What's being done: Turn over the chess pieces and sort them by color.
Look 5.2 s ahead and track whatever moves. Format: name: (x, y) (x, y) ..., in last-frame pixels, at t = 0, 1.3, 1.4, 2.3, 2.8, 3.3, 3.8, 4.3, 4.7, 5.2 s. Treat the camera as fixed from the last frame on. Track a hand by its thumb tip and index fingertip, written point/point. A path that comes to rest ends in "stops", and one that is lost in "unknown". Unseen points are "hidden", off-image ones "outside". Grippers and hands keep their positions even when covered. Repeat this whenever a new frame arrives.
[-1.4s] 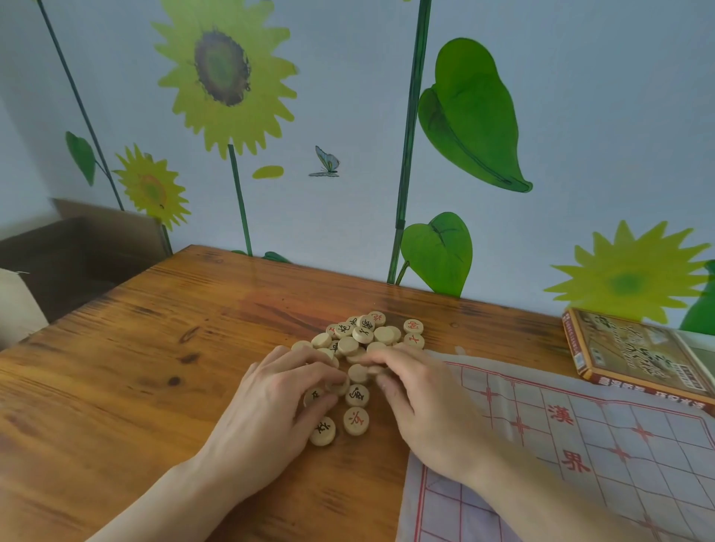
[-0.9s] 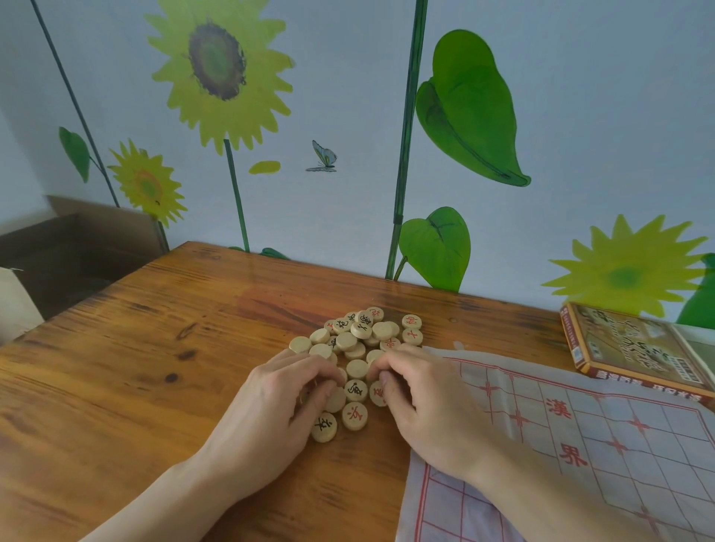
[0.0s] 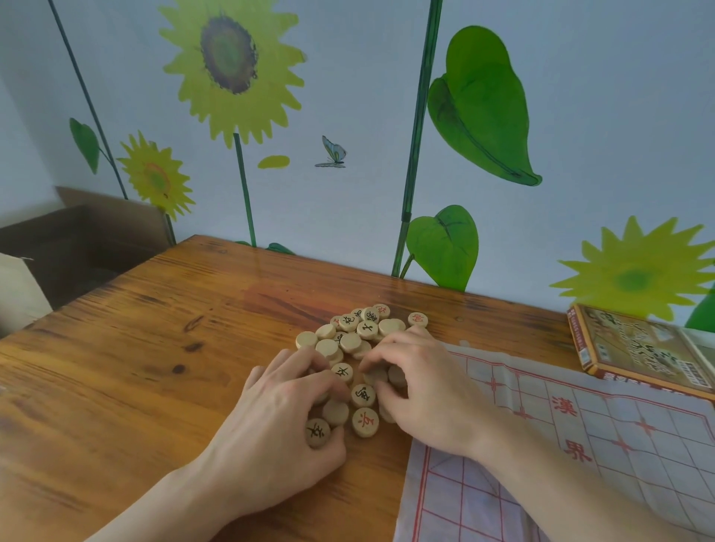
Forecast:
wooden chess piece, black horse: hidden (327, 389) (327, 389) (329, 397) (331, 403) stops
wooden chess piece, black soldier: hidden (406, 378) (407, 379) (406, 386) (411, 397) stops
left hand: (347, 435)/(352, 407) (315, 360)/(338, 330) (309, 360)/(338, 334) (317, 365)/(328, 364) (301, 367)/(320, 349) (300, 368)/(311, 367) (302, 374)/(303, 373) (298, 356)/(312, 350) (307, 358)/(318, 354) (304, 362)/(312, 353)
right hand: (370, 374)/(357, 365) (409, 368)/(384, 361) (407, 388)/(379, 372) (389, 364)/(365, 357) (393, 371)/(383, 366) (392, 378)/(385, 375) (349, 347)/(336, 330) (364, 351)/(350, 350) (364, 350)/(346, 348) (364, 358)/(357, 354)

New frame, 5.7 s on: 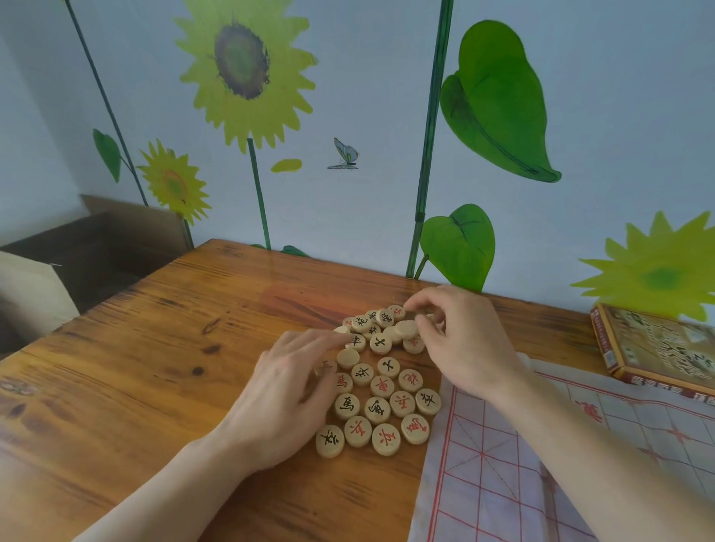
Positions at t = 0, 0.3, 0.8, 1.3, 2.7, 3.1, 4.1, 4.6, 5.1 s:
left hand: (340, 371)/(358, 345) (326, 369)/(359, 356) (336, 371)/(357, 367) (338, 383)/(351, 375) (360, 342)/(373, 320) (353, 336)/(370, 333) (339, 313)/(364, 317) (341, 315)/(370, 318) (413, 387)/(413, 331)
right hand: (412, 319)/(398, 310) (399, 343)/(392, 331) (394, 344)/(392, 343) (386, 350)/(393, 351) (392, 345)/(387, 334) (394, 351)/(383, 347) (412, 323)/(399, 314) (403, 332)/(402, 324) (439, 334)/(417, 310)

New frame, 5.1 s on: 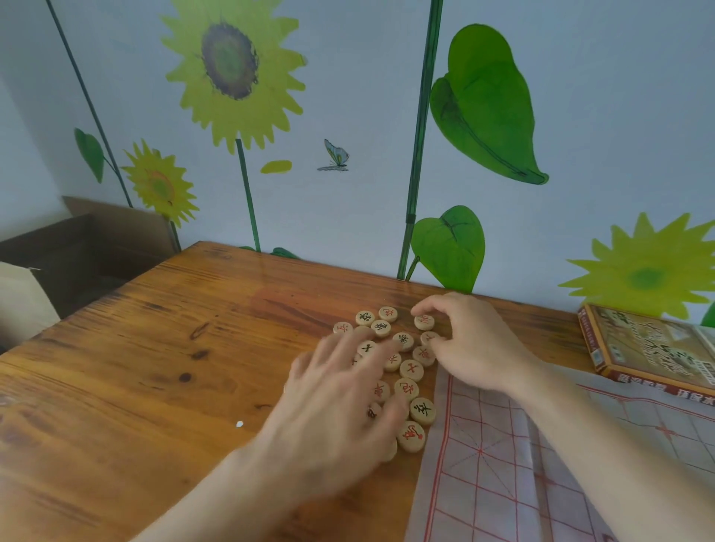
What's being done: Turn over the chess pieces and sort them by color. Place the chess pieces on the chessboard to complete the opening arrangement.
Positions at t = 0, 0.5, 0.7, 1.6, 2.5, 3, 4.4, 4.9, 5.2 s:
stack of wooden chess pieces: hidden hidden hidden hidden (330, 404) (340, 386) (349, 390) (380, 378) (393, 352)
left hand: (406, 390)/(405, 333) (414, 391)/(403, 328) (402, 375)/(391, 319) (382, 359)/(380, 332) (333, 419)/(350, 406) (356, 395)/(361, 382) (362, 395)/(363, 378) (390, 391)/(405, 364) (406, 365)/(414, 345)
right hand: (431, 335)/(409, 312) (431, 338)/(403, 312) (424, 377)/(405, 311) (406, 391)/(396, 338) (523, 527)/(500, 427) outside/(532, 463) outside outside outside

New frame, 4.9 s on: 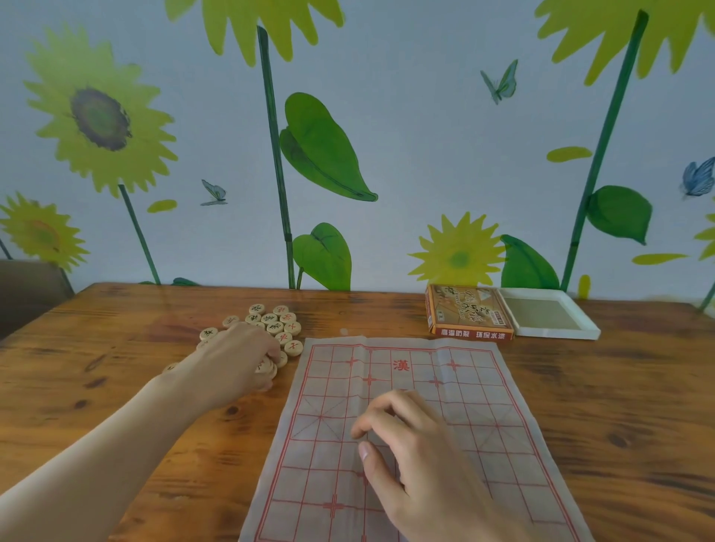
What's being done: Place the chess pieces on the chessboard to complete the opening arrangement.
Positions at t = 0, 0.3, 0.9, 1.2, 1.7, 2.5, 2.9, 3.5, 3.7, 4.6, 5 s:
wooden chess piece, red chariot: hidden hidden hidden hidden hidden hidden (352, 375) (357, 385) (359, 386) (367, 386) (362, 394)
stack of wooden chess pieces: (264, 368) (270, 344) (298, 344) (291, 333) (292, 328) (304, 324) (329, 380) (333, 387) (334, 387) (303, 380) (288, 371)
left hand: (272, 375)/(284, 353) (281, 352)/(288, 336) (296, 339)/(310, 338) (291, 332)/(303, 326) (278, 335)/(286, 334) (312, 326)/(316, 321) (349, 383)/(355, 367) (356, 388)/(364, 375) (355, 390)/(363, 377) (320, 379)/(328, 365) (305, 368)/(308, 349)
right hand: (360, 445)/(352, 439) (359, 447)/(352, 442) (357, 451)/(352, 449) (358, 449)/(352, 447) (357, 448)/(350, 446) (359, 445)/(352, 444) (366, 411)/(362, 402) (347, 404)/(351, 373) (348, 405)/(353, 377) (360, 399)/(361, 377) (358, 402)/(357, 389)

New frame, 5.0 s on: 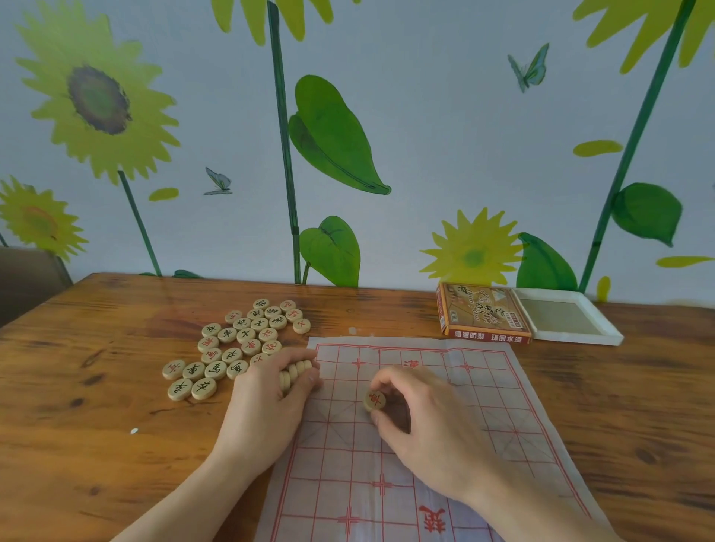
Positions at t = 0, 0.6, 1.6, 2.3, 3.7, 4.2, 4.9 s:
wooden chess piece, red chariot: (374, 400) (341, 363) hidden hidden hidden hidden (321, 348)
wooden chess piece, black soldier: hidden hidden hidden hidden (315, 359) (314, 361) (416, 337)
wooden chess piece, red advisor: hidden hidden hidden (323, 351) (309, 403) stops
stack of wooden chess pieces: (295, 373) (289, 368) (288, 369) (255, 366) hidden (274, 375) hidden
left hand: (313, 370)/(316, 350) (306, 358)/(306, 345) (306, 354)/(316, 343) (275, 343)/(289, 336) (285, 346)/(306, 373) (304, 350)/(313, 377) (384, 352)/(394, 383)
right hand: (370, 409)/(369, 395) (331, 359)/(335, 360) (311, 377)/(302, 348) (320, 361)/(320, 341) (309, 374)/(313, 343) (310, 375)/(311, 347) (408, 344)/(416, 338)

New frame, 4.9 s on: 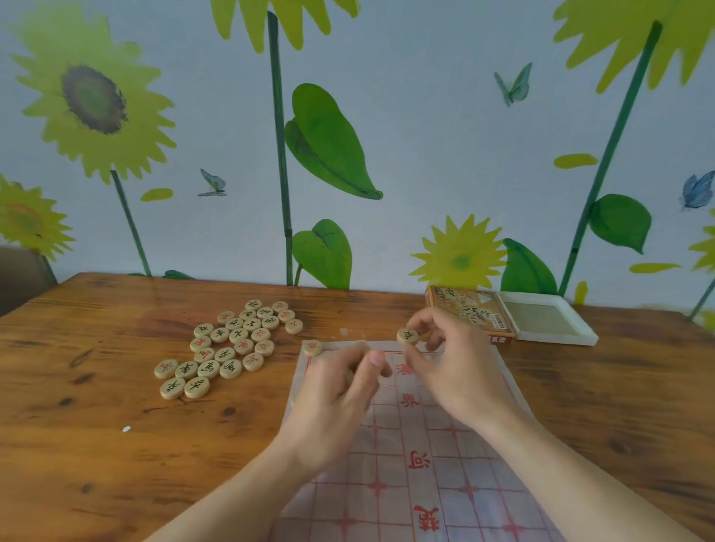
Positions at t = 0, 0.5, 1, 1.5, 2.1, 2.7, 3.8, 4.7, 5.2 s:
wooden chess piece, red soldier: hidden hidden hidden hidden hidden hidden (273, 373) (298, 369) (365, 338)
wooden chess piece, black soldier: (408, 336) (436, 355) (434, 353) (434, 353) (434, 353) (434, 353) (434, 353) (434, 353) hidden
wooden chess piece, red horse: hidden hidden hidden (383, 380) (444, 374) (430, 370) (306, 357) stops
stack of wooden chess pieces: hidden hidden (358, 384) (362, 389) (360, 387) (374, 393) (258, 382) (268, 383) (273, 384)
left hand: (379, 349)/(388, 379) (388, 374)/(406, 394) (375, 371)/(390, 356) (365, 392)/(388, 349) (371, 383)/(392, 356) (391, 388)/(402, 373) (275, 371)/(292, 353) (253, 361)/(278, 346) (280, 416)/(286, 397)
right hand: (400, 343)/(408, 337) (432, 355)/(431, 352) (391, 398)/(379, 367) (383, 397)/(380, 365) (442, 383)/(441, 372) (419, 377)/(420, 369) (306, 378)/(296, 345) (297, 380)/(296, 350) (359, 340)/(362, 334)

